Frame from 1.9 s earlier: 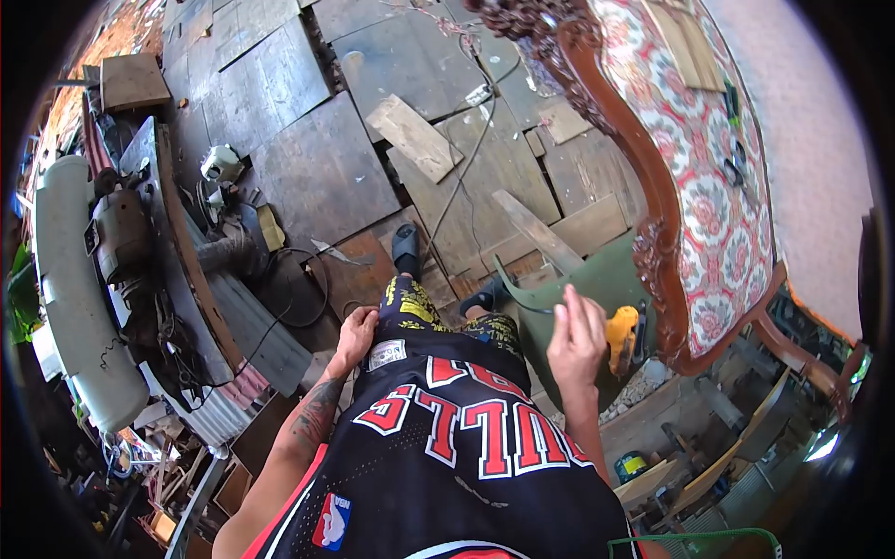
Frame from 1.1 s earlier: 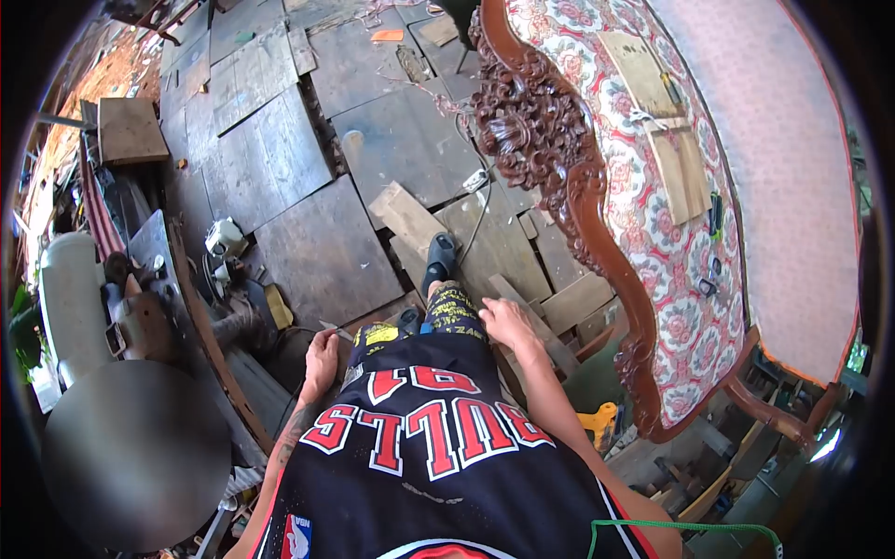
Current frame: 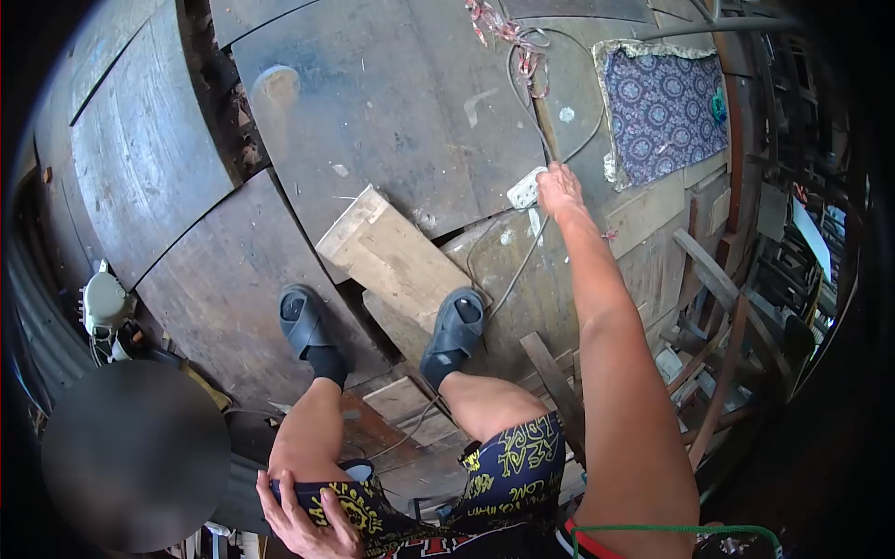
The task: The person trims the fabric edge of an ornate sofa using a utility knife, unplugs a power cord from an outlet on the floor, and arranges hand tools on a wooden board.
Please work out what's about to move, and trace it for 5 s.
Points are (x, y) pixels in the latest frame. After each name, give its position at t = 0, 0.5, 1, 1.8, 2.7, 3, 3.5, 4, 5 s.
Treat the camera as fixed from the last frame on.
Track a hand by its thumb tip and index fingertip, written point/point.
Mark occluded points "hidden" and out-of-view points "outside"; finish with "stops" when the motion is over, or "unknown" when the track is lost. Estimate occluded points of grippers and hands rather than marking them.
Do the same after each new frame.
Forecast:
gray power cord with plug: (538, 238) (538, 233) (538, 235) (557, 313) stops
left hand: (326, 492)/(282, 473) (330, 474)/(287, 454) (335, 466)/(293, 446) (335, 534)/(304, 503) unknown
right hand: (545, 188)/(544, 182) (538, 188)/(544, 186) (542, 193)/(548, 194) outside/(286, 528) unknown

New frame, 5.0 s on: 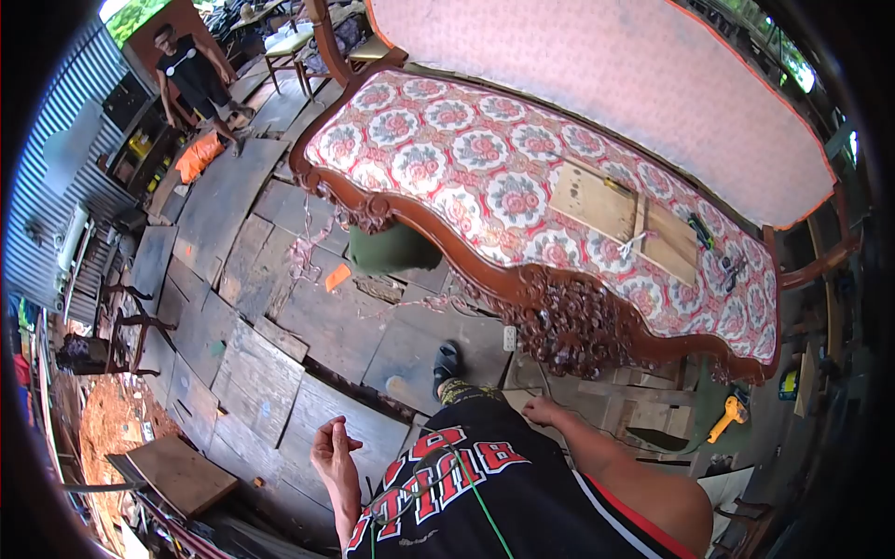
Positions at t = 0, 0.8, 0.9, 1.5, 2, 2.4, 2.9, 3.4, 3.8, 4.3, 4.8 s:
left hand: (336, 423)/(343, 420) (402, 235)/(406, 240) (406, 212)/(411, 215) (429, 217)/(433, 224) (438, 229)/(442, 234) (442, 214)/(431, 232) (449, 218)/(442, 230) (444, 215)/(440, 226) (437, 214)/(433, 225) (424, 220)/(423, 230) (416, 222)/(415, 233)
right hand: (522, 413)/(526, 415) (494, 408)/(493, 413) (476, 410)/(475, 414) (442, 410)/(447, 412) (478, 406)/(476, 410) (473, 399)/(473, 404) (470, 405)/(467, 410) (468, 405)/(468, 408) (473, 403)/(475, 403) (602, 326)/(589, 326) unknown

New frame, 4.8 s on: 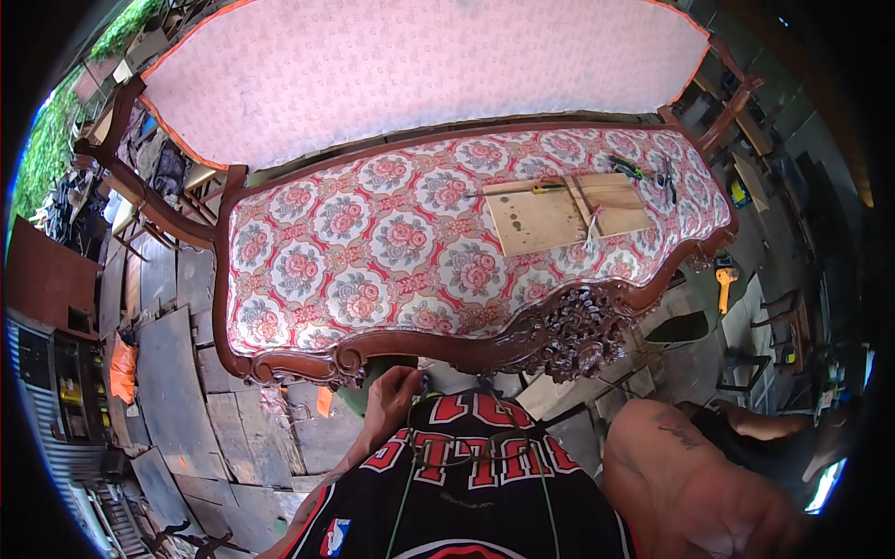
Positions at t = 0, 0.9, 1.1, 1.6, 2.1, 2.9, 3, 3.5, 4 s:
pink and white fabric strip: (593, 224) (593, 224) (593, 224) (593, 224) (593, 224) (593, 224) (593, 224) (636, 275) hidden
left hand: (417, 375)/(418, 378) (427, 350)/(431, 357) (430, 348)/(437, 360) (432, 362)/(433, 363) (394, 380)/(397, 380) (534, 250)/(532, 241) (575, 233)/(573, 224) (629, 280)/(623, 275) (563, 198)/(556, 168)

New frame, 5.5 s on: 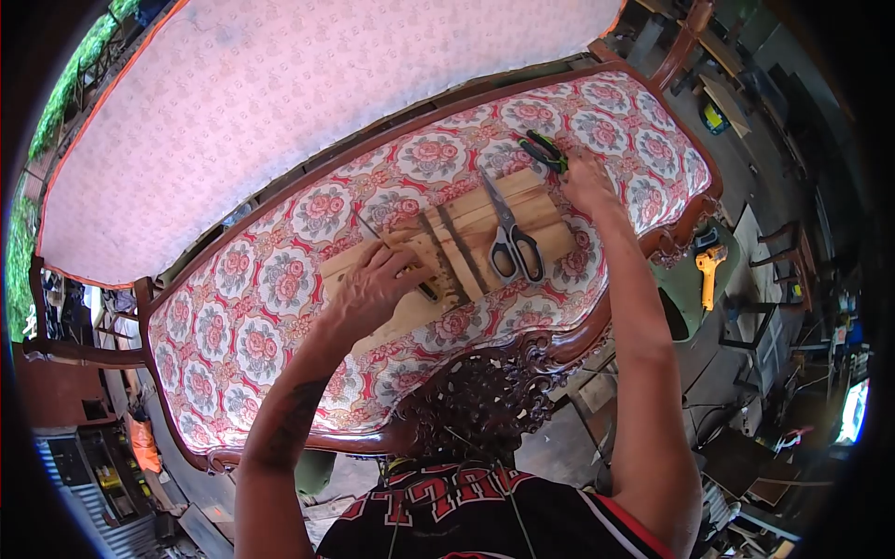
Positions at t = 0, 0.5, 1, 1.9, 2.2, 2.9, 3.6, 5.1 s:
wooden board: (450, 257) (446, 253) (438, 255) (438, 255) (438, 255) (450, 259) (440, 267) (347, 386)
gray and black scissors: (509, 235) (509, 235) (509, 235) (509, 235) (509, 235) (509, 235) (494, 206) (370, 396)
green and black pliers: (548, 154) (444, 228) (446, 247) (446, 247) (446, 247) (446, 247) (446, 247) (327, 406)
yellow and black screwdriver: (406, 266) (409, 264) (411, 246) (411, 246) (411, 246) (411, 246) (411, 246) (315, 419)
blue and gray utility knife: (705, 238) (705, 238) (705, 238) (706, 225) (704, 224) (725, 233) (466, 242) (339, 405)
left hand: (401, 284)/(422, 272) (401, 288)/(405, 259) (422, 289)/(415, 255) (420, 277)/(408, 253) (419, 277)/(409, 254) (416, 275)/(406, 250) (327, 304)/(309, 296) (259, 443)/(247, 432)
right hand: (571, 175)/(571, 165) (455, 265)/(464, 253) (670, 270)/(671, 269) (701, 234)/(712, 234) (702, 234)/(713, 234) (730, 231)/(728, 230) (481, 228)/(508, 222) (385, 367)/(421, 324)

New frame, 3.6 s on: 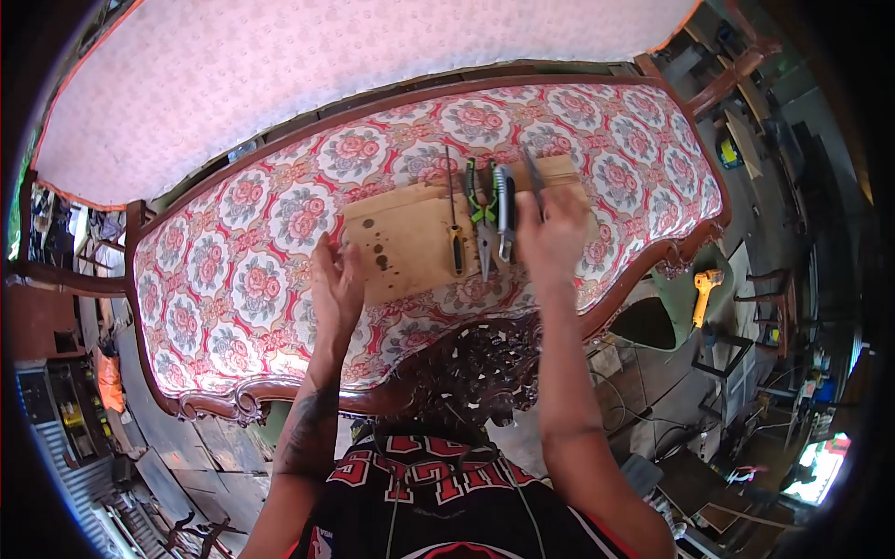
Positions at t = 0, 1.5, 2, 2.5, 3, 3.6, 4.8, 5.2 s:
wooden board: (461, 232) (354, 335) (218, 422) (196, 481) (244, 544) outside outside outside
gray and black scissors: (536, 182) (406, 336) (205, 409) (166, 452) (209, 515) outside outside outside
green and black pliers: (482, 212) (346, 347) (199, 430) (178, 480) (230, 542) outside outside outside
yellow and black screwdriver: (454, 226) (316, 370) (204, 451) (190, 497) (245, 556) outside outside outside
blue and gray utility knife: (505, 210) (360, 350) (193, 433) (170, 479) (218, 539) outside outside outside
left hand: (351, 247)/(329, 237) (248, 391)/(233, 378) (194, 489)/(195, 489) (200, 541)/(211, 548) outside outside outside outside
right hand: (525, 200)/(548, 200) (407, 321)/(450, 282) (198, 395)/(207, 352) (159, 443)/(150, 402) (203, 518)/(184, 485) outside outside outside

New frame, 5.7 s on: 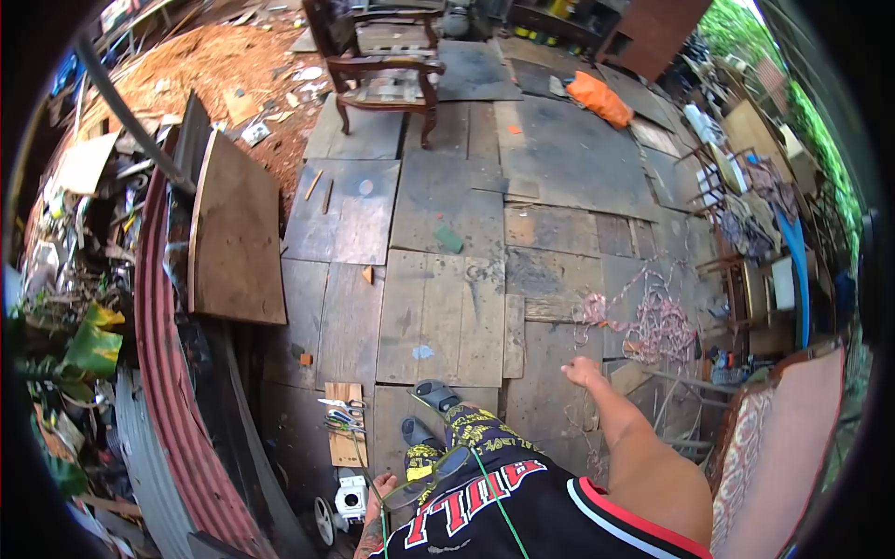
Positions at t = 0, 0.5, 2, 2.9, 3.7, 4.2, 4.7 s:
left hand: (392, 477)/(387, 474) (314, 403)/(316, 405) (520, 264)/(514, 262) (508, 252)/(504, 255) (515, 252)/(505, 253) (503, 251)/(496, 254) (512, 254)/(503, 255)
right hand: (557, 371)/(566, 366) (541, 491)/(541, 494) (487, 450)/(480, 455) (485, 460)/(473, 464) (497, 457)/(483, 460) (497, 456)/(487, 460) (489, 453)/(478, 458)

